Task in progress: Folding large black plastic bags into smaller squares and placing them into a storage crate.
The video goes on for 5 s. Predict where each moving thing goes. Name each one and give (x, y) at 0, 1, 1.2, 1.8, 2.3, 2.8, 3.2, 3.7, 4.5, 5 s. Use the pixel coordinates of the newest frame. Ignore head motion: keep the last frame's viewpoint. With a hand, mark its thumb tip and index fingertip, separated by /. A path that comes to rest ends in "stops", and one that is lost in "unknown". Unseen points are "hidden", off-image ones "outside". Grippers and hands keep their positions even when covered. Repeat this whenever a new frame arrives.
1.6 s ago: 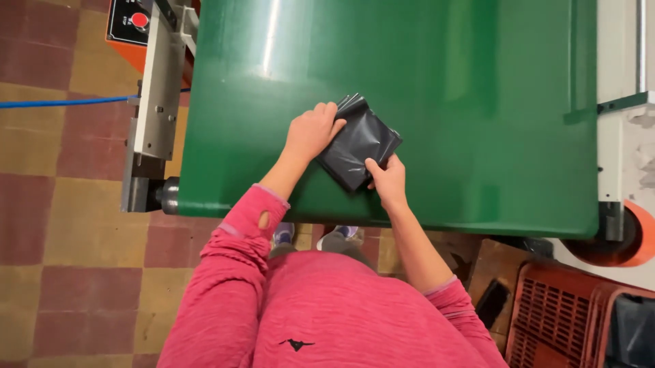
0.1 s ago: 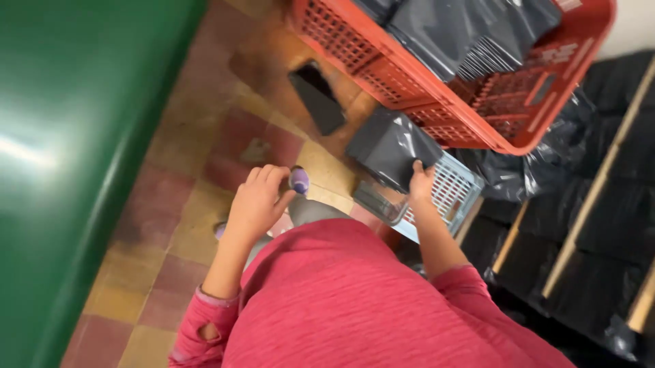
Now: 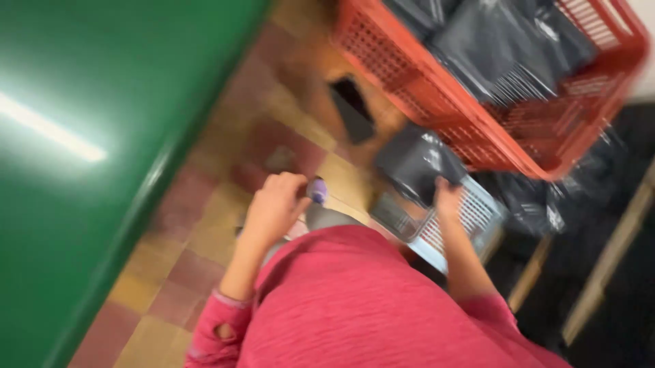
folded black plastic bag bundle: (420, 164) (438, 181) stops
black plastic bag: hidden outside outside outside outside (13, 241) (27, 247) (90, 212) (106, 217) (106, 217)
black plastic bag: hidden (191, 48) (191, 48) (191, 48) (191, 48) (191, 48) (191, 48) (191, 48) (191, 48) (160, 4)
left hand: (308, 201)/(303, 182) (73, 317)/(12, 313) (60, 351)/(49, 340) outside outside outside (1, 320)/outside outside/(33, 244) (189, 186)/(191, 162) (194, 83)/(172, 47)
right hand: (440, 177)/(451, 172) (101, 267)/(51, 244) (111, 259)/(88, 264) outside outside (15, 222)/outside (35, 254)/(12, 251) (86, 244)/(82, 242) (274, 122)/(250, 121) (222, 12)/outside

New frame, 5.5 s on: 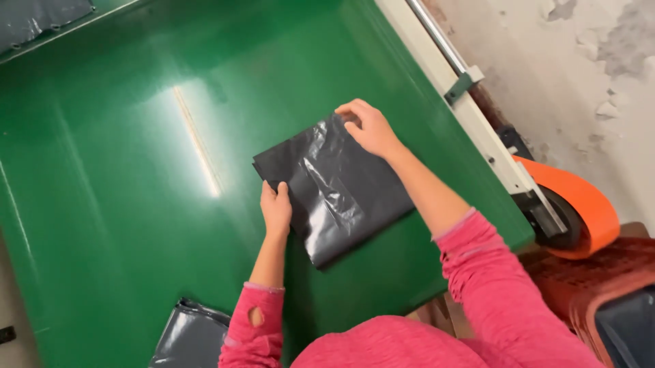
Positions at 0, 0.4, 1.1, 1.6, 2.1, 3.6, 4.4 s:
black plastic bag: (336, 186) (339, 182) (356, 198) (364, 231) (373, 216) (295, 333) outside
left hand: (283, 183)/(280, 176) (311, 188)/(302, 181) (336, 262)/(313, 244) (353, 240)/(350, 261) (338, 234)/(328, 232) outside outside
right hand: (344, 126)/(338, 112) (334, 124)/(330, 120) (389, 222)/(384, 216) (382, 284)/(377, 277) (396, 242)/(397, 242) outside outside

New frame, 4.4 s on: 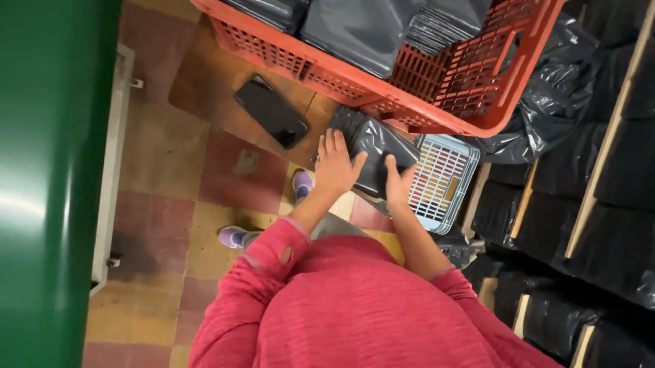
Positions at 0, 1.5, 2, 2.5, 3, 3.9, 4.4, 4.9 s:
black plastic bag: (381, 155) (453, 59) (406, 83) hidden hidden hidden hidden hidden
black plastic bag: hidden hidden hidden outside outside outside outside (11, 295)
left hand: (365, 155)/(336, 131) (429, 41)/(427, 57) (436, 98)/(452, 71) (266, 255)/(266, 249) outside/(117, 367) outside outside outside
right hand: (391, 157)/(406, 149) (474, 53)/(465, 55) (416, 85)/(415, 96) (454, 96)/(439, 93) (156, 268)/(154, 238) outside outside outside

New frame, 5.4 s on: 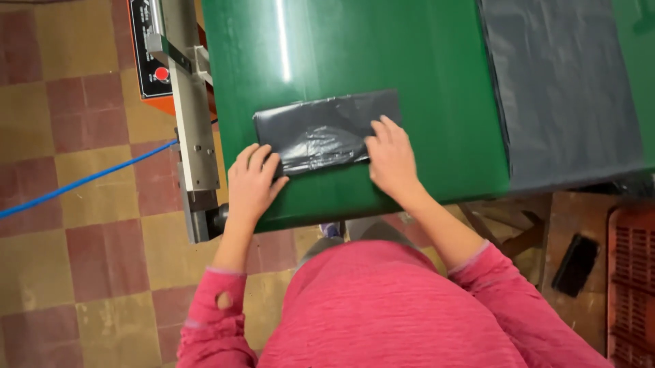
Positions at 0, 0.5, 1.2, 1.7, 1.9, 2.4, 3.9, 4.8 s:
black plastic bag: (327, 131) (351, 127) (346, 127) (378, 132) stops
black plastic bag: (563, 90) (563, 90) (563, 90) (597, 91) outside (572, 45) (568, 102) (474, 116)
left hand: (285, 178)/(270, 151) (324, 108)/(329, 139) (431, 160)/(426, 124) (620, 211)/(647, 208) outside outside outside/(633, 90) (518, 118)/(495, 118)
right hand: (375, 157)/(367, 140) (359, 169)/(352, 157) (471, 216)/(456, 212) (621, 226)/(604, 210) outside outside (621, 143)/(616, 128) (530, 130)/(532, 112)

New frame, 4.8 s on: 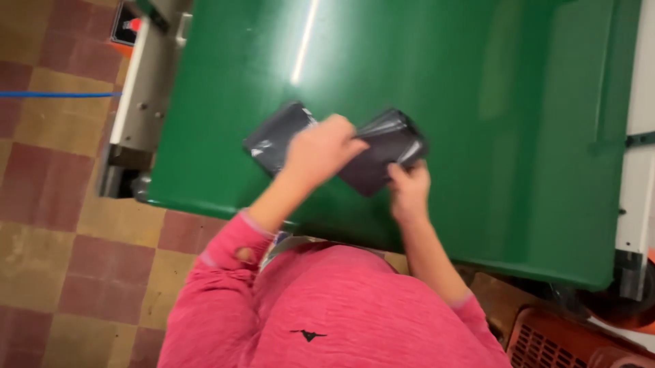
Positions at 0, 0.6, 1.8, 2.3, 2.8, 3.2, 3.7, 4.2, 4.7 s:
black plastic bag: (381, 150) (335, 152) outside stops
black plastic bag: hidden hidden (334, 195) (183, 207) (226, 135) (239, 116) (267, 43) (284, 28) (261, 43)
left hand: (363, 145)/(345, 139) (305, 135)/(292, 118) (371, 367)/(377, 355) (226, 281)/(210, 252) (197, 234)/(181, 202) (206, 226)/(207, 183) outside/(219, 37) (223, 14)/(215, 14) outside/(227, 15)
right hand: (392, 166)/(400, 152) (320, 168)/(359, 145) outside (304, 276)/(298, 263) (286, 233)/(286, 228) (284, 248)/(280, 260) (339, 12)/(316, 11) outside (303, 24)/(299, 0)

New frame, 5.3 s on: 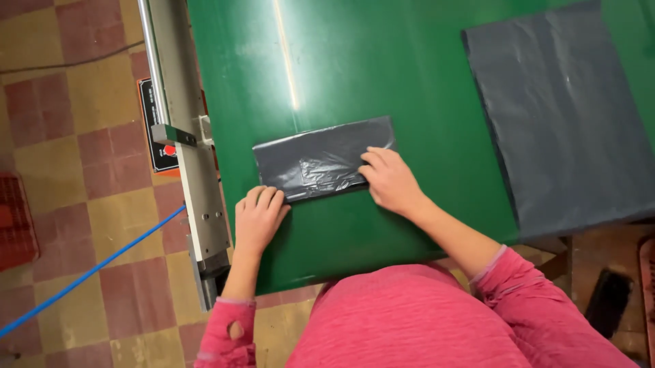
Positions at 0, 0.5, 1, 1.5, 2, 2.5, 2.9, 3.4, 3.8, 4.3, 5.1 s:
black plastic bag: (324, 158) (353, 157) (368, 142) (381, 159) (381, 159) (381, 159) (381, 159) (381, 159) (381, 159) (381, 159) hidden
black plastic bag: (561, 121) (561, 121) (561, 121) (530, 109) (543, 82) (516, 101) (515, 93) (553, 88) (558, 116) (549, 121) (417, 139)
left hand: (287, 205)/(277, 191) (315, 150)/(323, 171) (345, 126)/(328, 133) (573, 258)/(620, 255) (612, 27)/(603, 30) (543, 20)/(514, 18) (565, 17)/(578, 31) (627, 96)/(605, 63) (654, 137)/(630, 135) (624, 85)/(600, 75) (408, 143)/(392, 143)
right hand: (371, 179)/(362, 170) (361, 186)/(353, 181) (421, 191)/(405, 189) (584, 241)/(574, 232) outside outside outside outside (636, 160)/(635, 146) outside/(637, 113) (445, 164)/(447, 151)

